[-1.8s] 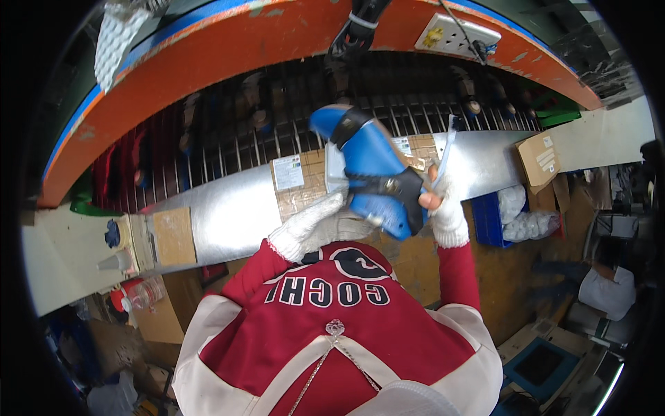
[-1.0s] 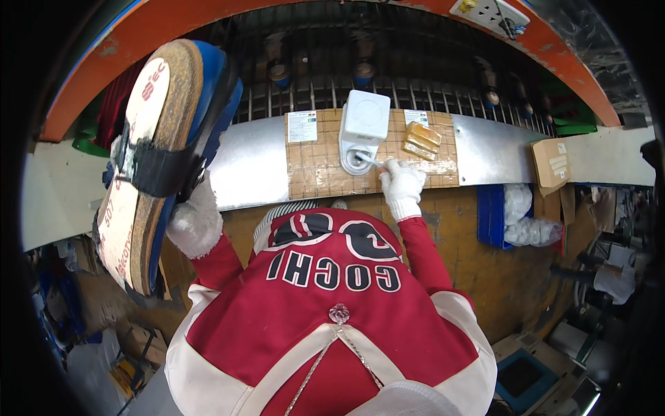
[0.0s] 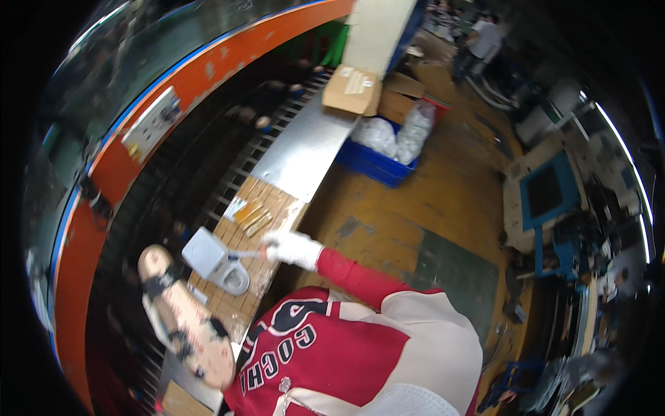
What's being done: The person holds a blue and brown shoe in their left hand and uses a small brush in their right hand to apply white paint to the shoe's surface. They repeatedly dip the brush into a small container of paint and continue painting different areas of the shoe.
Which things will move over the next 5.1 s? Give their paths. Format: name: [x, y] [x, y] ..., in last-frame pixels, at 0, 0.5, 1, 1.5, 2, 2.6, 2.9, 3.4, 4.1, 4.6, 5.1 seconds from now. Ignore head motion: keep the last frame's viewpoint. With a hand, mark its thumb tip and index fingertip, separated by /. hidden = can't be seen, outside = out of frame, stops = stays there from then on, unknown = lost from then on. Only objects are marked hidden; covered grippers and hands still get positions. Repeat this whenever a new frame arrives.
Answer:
black-strapped cork sandal on blue last: [187, 317] [190, 303] [189, 298] [187, 300] [188, 298] [189, 293] [189, 292] [182, 302] [168, 304] [153, 307] [155, 314]
small white brush with dark bristles: [245, 254] [199, 265] [179, 244] [187, 257] [189, 248] [197, 252] [188, 248] [198, 267] [190, 267] [183, 268] [190, 284]
left hand: [220, 349]/[240, 355] [194, 298]/[165, 302] [195, 301]/[173, 302] [190, 301]/[169, 302] [192, 299]/[170, 297] [189, 293]/[170, 289] [188, 294]/[171, 290] [182, 303]/[163, 300] [169, 298]/[149, 304] [157, 300]/[138, 308] [158, 306]/[141, 313]
right hand: [265, 249]/[262, 247] [220, 262]/[212, 255] [201, 248]/[197, 238] [204, 250]/[196, 241] [211, 244]/[204, 234] [216, 239]/[208, 233] [212, 237]/[203, 230] [216, 256]/[208, 248] [204, 260]/[200, 251] [204, 270]/[206, 267] [209, 287]/[209, 278]

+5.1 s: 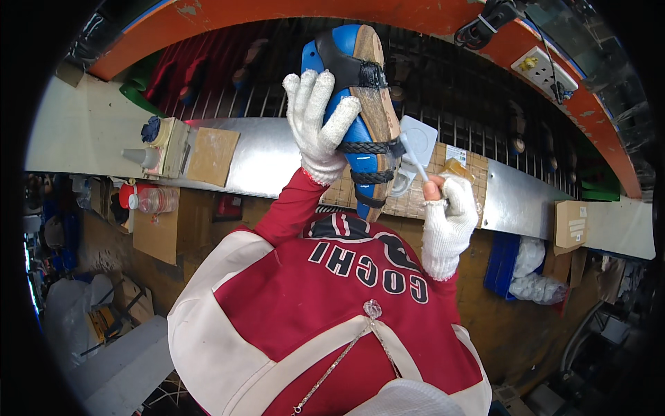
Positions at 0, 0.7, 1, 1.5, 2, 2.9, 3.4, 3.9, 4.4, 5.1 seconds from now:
black-strapped cork sandal on blue last: [359, 120] [362, 119] [370, 121] [372, 120] [374, 121] [403, 140] [411, 167] [357, 152] [304, 152] [360, 156]
small white brush with dark bristles: [412, 157] [409, 184] [423, 161] [416, 188] [421, 169] [431, 138] [448, 153] [424, 188] [405, 184] [423, 161]
left hand: [366, 119]/[360, 103] [366, 109]/[358, 85] [373, 110]/[367, 86] [371, 111]/[363, 83] [370, 111]/[362, 82] [392, 196]/[400, 148] [395, 217]/[417, 173] [340, 156]/[363, 125] [301, 148]/[332, 141] [334, 133]/[358, 134]
right hand: [423, 185]/[428, 179] [417, 204]/[418, 200] [428, 188]/[436, 182] [422, 211]/[425, 204] [426, 192]/[434, 186] [438, 153]/[443, 143] [456, 160]/[462, 149] [436, 202]/[437, 202] [415, 198]/[419, 195] [433, 184]/[438, 181]

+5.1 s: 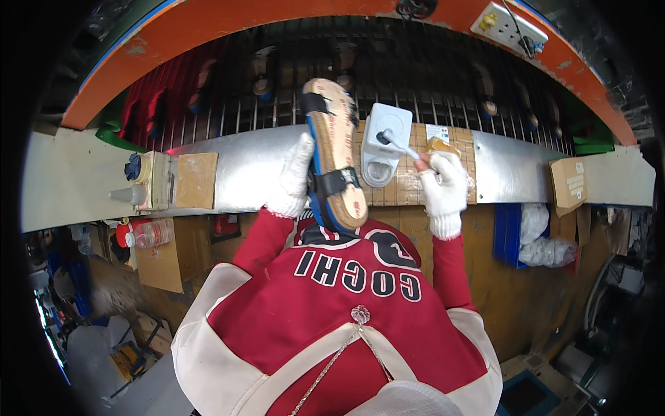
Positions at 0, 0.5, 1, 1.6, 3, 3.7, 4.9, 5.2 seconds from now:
black-strapped cork sandal on blue last: [334, 154] [350, 163] [346, 164] [356, 161] [339, 138] [340, 141] [343, 144] [355, 146]
small white brush with dark bristles: [401, 147] [383, 119] [388, 125] [403, 123] [380, 165] [389, 116] [393, 167] [397, 155]
left hand: [301, 136]/[329, 132] [339, 162]/[347, 135] [328, 149]/[351, 133] [341, 135]/[364, 128] [308, 113]/[339, 107] [296, 115]/[338, 106] [327, 100]/[344, 109] [348, 105]/[372, 116]
right hand: [415, 168]/[420, 164] [402, 143]/[411, 134] [406, 144]/[413, 133] [425, 143]/[432, 132] [410, 178]/[414, 165] [407, 142]/[414, 136] [411, 178]/[414, 163] [414, 163]/[417, 146]

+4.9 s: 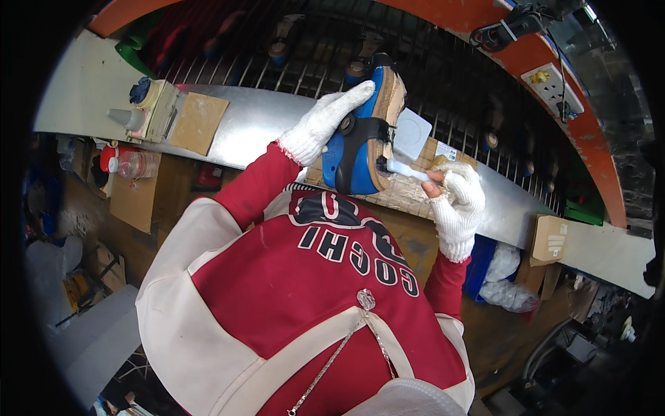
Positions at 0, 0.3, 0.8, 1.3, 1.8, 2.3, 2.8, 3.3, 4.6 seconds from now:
black-strapped cork sandal on blue last: [366, 133] [376, 137] [382, 175] [374, 184] [363, 134] [311, 109] [355, 121] [359, 120] [323, 128]
small white brush with dark bristles: [407, 171] [416, 161] [407, 161] [417, 174] [386, 142] [498, 156] [431, 91] [428, 98] [473, 108]
left hand: [369, 86]/[376, 100] [384, 99]/[400, 116] [398, 179]/[433, 183] [383, 173]/[404, 168] [345, 90]/[382, 107] [307, 112]/[346, 76] [357, 104]/[364, 77] [354, 111]/[366, 89] [359, 128]/[351, 87]
right hand: [421, 186]/[428, 173] [429, 174]/[438, 159] [425, 167]/[429, 151] [441, 178]/[446, 165] [411, 166]/[419, 160] [484, 172]/[493, 165] [444, 123]/[455, 116] [452, 125]/[467, 119] [463, 126]/[444, 122]

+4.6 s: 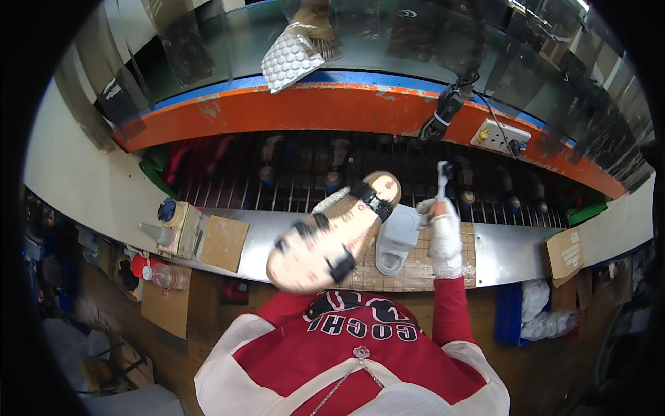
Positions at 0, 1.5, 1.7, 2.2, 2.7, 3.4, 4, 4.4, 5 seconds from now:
black-strapped cork sandal on blue last: [332, 234] hidden hidden hidden [395, 171] stops
black-strapped cork sandal on blue last: [465, 184] hidden hidden [463, 211] [383, 255] [263, 209] [249, 238] [348, 240] [383, 242]
small white brush with dark bristles: [442, 183] hidden hidden [485, 192] [444, 239] [400, 260] [402, 265] [410, 253] [410, 230]
left hand: [358, 231]/[344, 201] [315, 207]/[316, 210] [320, 204]/[320, 207] [336, 216]/[338, 213] [383, 270]/[395, 246] [278, 229]/[258, 195] [291, 225]/[295, 196] [334, 211]/[335, 192] [383, 236]/[381, 232]
right hand: [437, 202]/[423, 203] [442, 193]/[456, 188] [457, 205]/[469, 200] [473, 197]/[476, 200] [438, 264]/[435, 258] [410, 272]/[414, 269] [412, 271]/[414, 273] [422, 268]/[423, 268] [418, 252]/[424, 245]

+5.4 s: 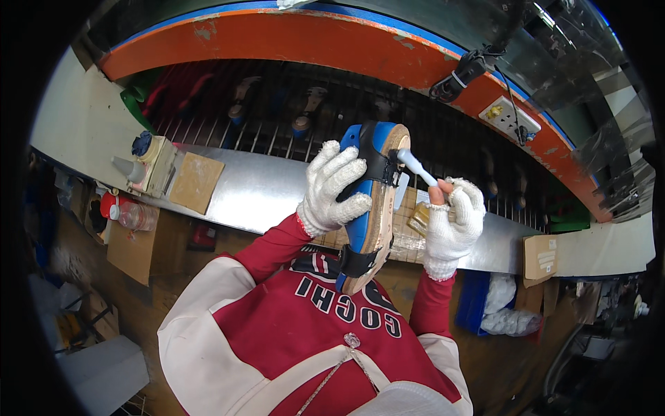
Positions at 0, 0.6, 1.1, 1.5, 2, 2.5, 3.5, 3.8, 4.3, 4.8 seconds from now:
black-strapped cork sandal on blue last: [370, 206] [363, 182] [375, 178] [366, 178] [361, 175] [354, 178] [362, 173] [374, 195] [388, 218] [328, 184]
small white brush with dark bristles: [418, 168] [397, 200] [413, 183] [396, 213] [392, 205] [388, 198] [396, 183] [406, 168] [418, 165] [387, 236]
left hand: [367, 202]/[375, 199] [365, 175]/[363, 161] [374, 163]/[373, 147] [363, 169]/[367, 142] [356, 162]/[358, 130] [347, 163]/[348, 131] [362, 214]/[358, 158] [371, 250]/[383, 205] [378, 261]/[399, 229] [284, 163]/[338, 149]
right hand: [426, 191]/[436, 185] [408, 214]/[419, 202] [420, 209]/[426, 205] [404, 231]/[408, 227] [401, 220]/[405, 215] [395, 215]/[402, 211] [401, 197]/[407, 187] [412, 180]/[416, 172] [422, 181]/[424, 176] [396, 251]/[400, 252]

